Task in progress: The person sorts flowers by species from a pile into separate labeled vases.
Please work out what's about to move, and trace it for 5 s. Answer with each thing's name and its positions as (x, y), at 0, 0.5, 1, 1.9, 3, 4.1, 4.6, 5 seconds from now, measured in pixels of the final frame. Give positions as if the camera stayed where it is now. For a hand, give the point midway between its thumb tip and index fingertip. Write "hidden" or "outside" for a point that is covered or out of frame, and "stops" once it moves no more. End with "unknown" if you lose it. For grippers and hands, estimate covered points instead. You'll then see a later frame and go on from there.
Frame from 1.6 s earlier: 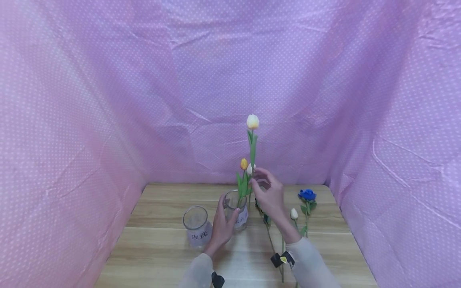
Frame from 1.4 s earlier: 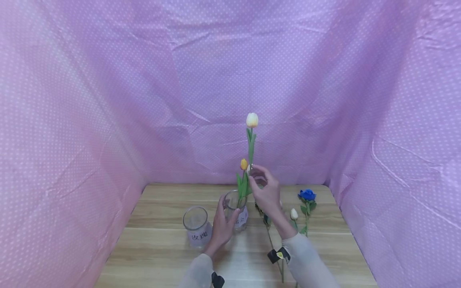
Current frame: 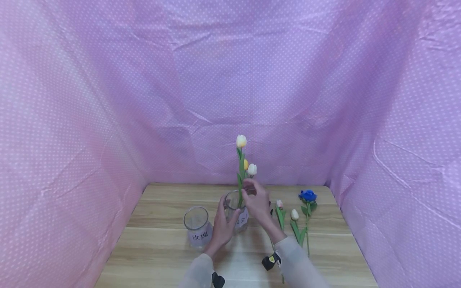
cream-yellow tulip: (241, 168) (240, 174) (240, 178) (237, 186) stops
right hand: (240, 187) (240, 193) (240, 196) (240, 198) (250, 205) (275, 227) (281, 234) (281, 236)

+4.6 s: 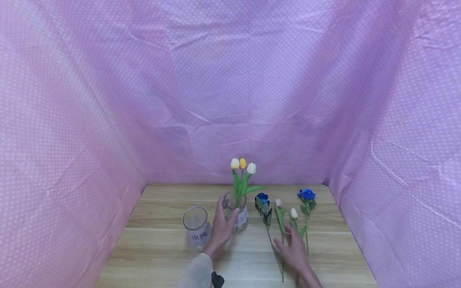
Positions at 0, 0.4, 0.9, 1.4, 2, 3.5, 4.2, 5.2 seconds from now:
pale pink tulip: (282, 228) (282, 228) (282, 228) (282, 228) (282, 227) (286, 210) (287, 198) (278, 182)
right hand: (280, 233) (280, 234) (281, 236) (282, 236) (283, 237) (285, 218) (284, 207) (274, 193)

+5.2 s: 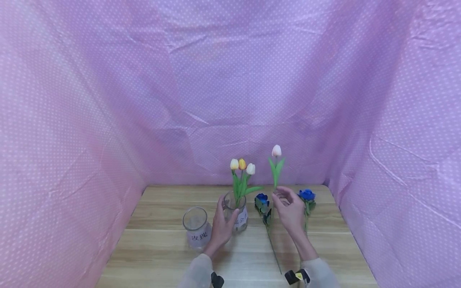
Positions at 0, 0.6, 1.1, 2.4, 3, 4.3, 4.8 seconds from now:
pale pink tulip: (276, 182) (265, 174) (258, 167) (249, 161) (243, 171) (243, 190) (243, 190)
right hand: (274, 193) (262, 184) (255, 177) (246, 171) (241, 182) (241, 201) (244, 205)

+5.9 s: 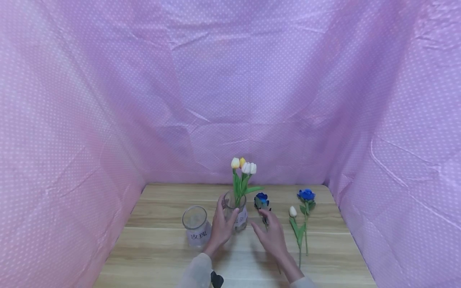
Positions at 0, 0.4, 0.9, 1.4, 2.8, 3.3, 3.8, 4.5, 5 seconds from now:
white tulip: (299, 239) (299, 239) (299, 239) (299, 239) (299, 239) (300, 239) (295, 237) (293, 236) (290, 231)
right hand: (254, 219) (264, 223) (278, 228) (290, 237) (299, 253) (301, 251) (302, 250) (294, 248) (291, 240)

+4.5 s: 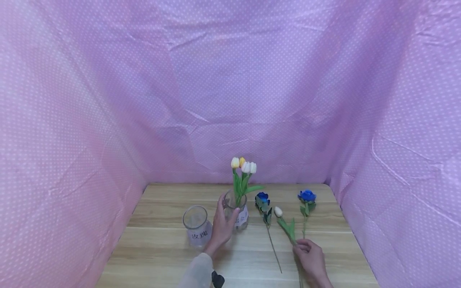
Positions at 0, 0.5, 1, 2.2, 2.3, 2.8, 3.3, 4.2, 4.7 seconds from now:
white tulip: (292, 237) (289, 233) (289, 222) (278, 191) (277, 188) (266, 174) (255, 165) (248, 156) (244, 161)
right hand: (295, 247) (292, 240) (289, 230) (278, 201) (276, 199) (265, 185) (255, 177) (245, 168) (240, 174)

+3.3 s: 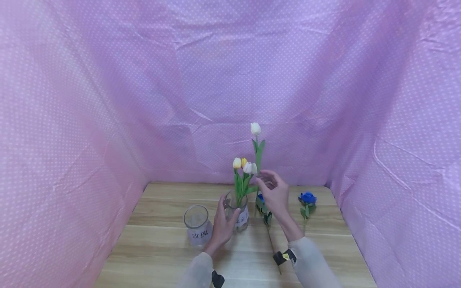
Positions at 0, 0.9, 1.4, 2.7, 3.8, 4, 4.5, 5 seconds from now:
white tulip: (258, 165) (250, 156) (247, 161) (243, 182) (239, 188) stops
right hand: (257, 177) (248, 168) (243, 174) (240, 199) (245, 204) (248, 208) (256, 217) (265, 224)

